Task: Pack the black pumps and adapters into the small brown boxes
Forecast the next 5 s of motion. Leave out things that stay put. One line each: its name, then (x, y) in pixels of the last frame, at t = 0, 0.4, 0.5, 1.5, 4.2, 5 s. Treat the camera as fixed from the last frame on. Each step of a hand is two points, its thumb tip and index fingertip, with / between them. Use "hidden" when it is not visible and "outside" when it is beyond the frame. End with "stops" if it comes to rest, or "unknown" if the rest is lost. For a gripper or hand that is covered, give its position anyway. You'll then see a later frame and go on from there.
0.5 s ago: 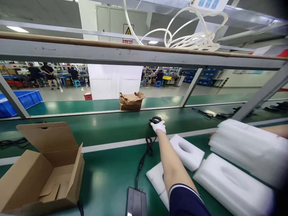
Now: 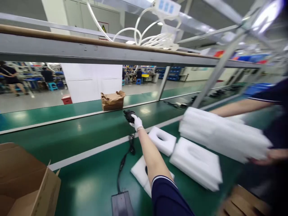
black pump: (130, 116) outside outside outside outside outside
black power adapter with cable: (122, 205) (122, 205) (122, 205) (122, 205) hidden outside
white foam insert with hole: (141, 173) (141, 173) (141, 173) outside outside outside
right hand: (133, 114)/(134, 117) outside/(79, 193) outside outside outside outside

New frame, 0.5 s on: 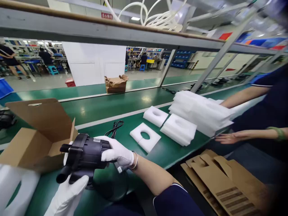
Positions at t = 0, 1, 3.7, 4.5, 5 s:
black pump: (85, 157) (71, 167) (78, 168) (75, 164) (84, 167)
black power adapter with cable: (119, 167) (119, 167) hidden (124, 163) (117, 163)
white foam insert with hole: (145, 137) (94, 168) (90, 150) (98, 156) (100, 162)
white foam end pad with hole: (16, 191) (16, 191) (81, 175) (72, 163) (76, 176)
left hand: (83, 169)/(73, 147) (74, 174)/(66, 167) (79, 191)/(75, 166) (108, 163)/(101, 151) (87, 123)/(92, 141)
right hand: (98, 163)/(90, 144) (97, 152)/(93, 161) (82, 181)/(83, 179) (132, 170)/(136, 173) (82, 147)/(82, 143)

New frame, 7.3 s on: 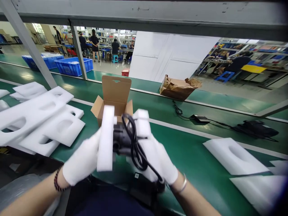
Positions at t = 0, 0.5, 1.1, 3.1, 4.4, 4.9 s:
black pump: (122, 139) (113, 125) (104, 111) (104, 111) hidden hidden
black power adapter with cable: (142, 189) (118, 163) (102, 145) (137, 87) (121, 118) (120, 117)
white foam insert with hole: (142, 135) (137, 126) (132, 118) stops
white foam end pad with hole: (106, 138) (106, 122) (106, 111) stops

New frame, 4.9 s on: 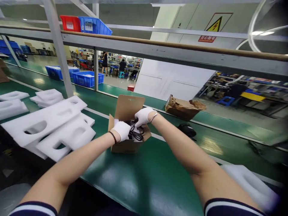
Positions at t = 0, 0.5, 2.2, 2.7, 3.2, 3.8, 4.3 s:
black power adapter with cable: (135, 130) (125, 131) hidden (133, 143) (134, 140) (138, 136) (137, 139)
left hand: (128, 135)/(128, 131) (128, 121)/(128, 120) unknown
right hand: (135, 127)/(138, 122) (145, 128)/(146, 125) unknown

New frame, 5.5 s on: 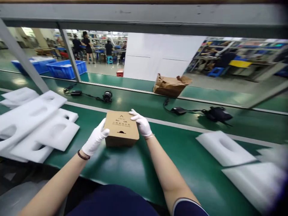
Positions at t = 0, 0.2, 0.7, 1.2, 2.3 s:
left hand: (114, 129)/(109, 116) (114, 130)/(104, 115) (117, 140)/(116, 129) (127, 121)/(125, 116) (127, 122)/(128, 116)
right hand: (135, 118)/(131, 119) (133, 137)/(128, 120) (128, 140)/(130, 129) (127, 138)/(128, 137) (121, 146)/(120, 141)

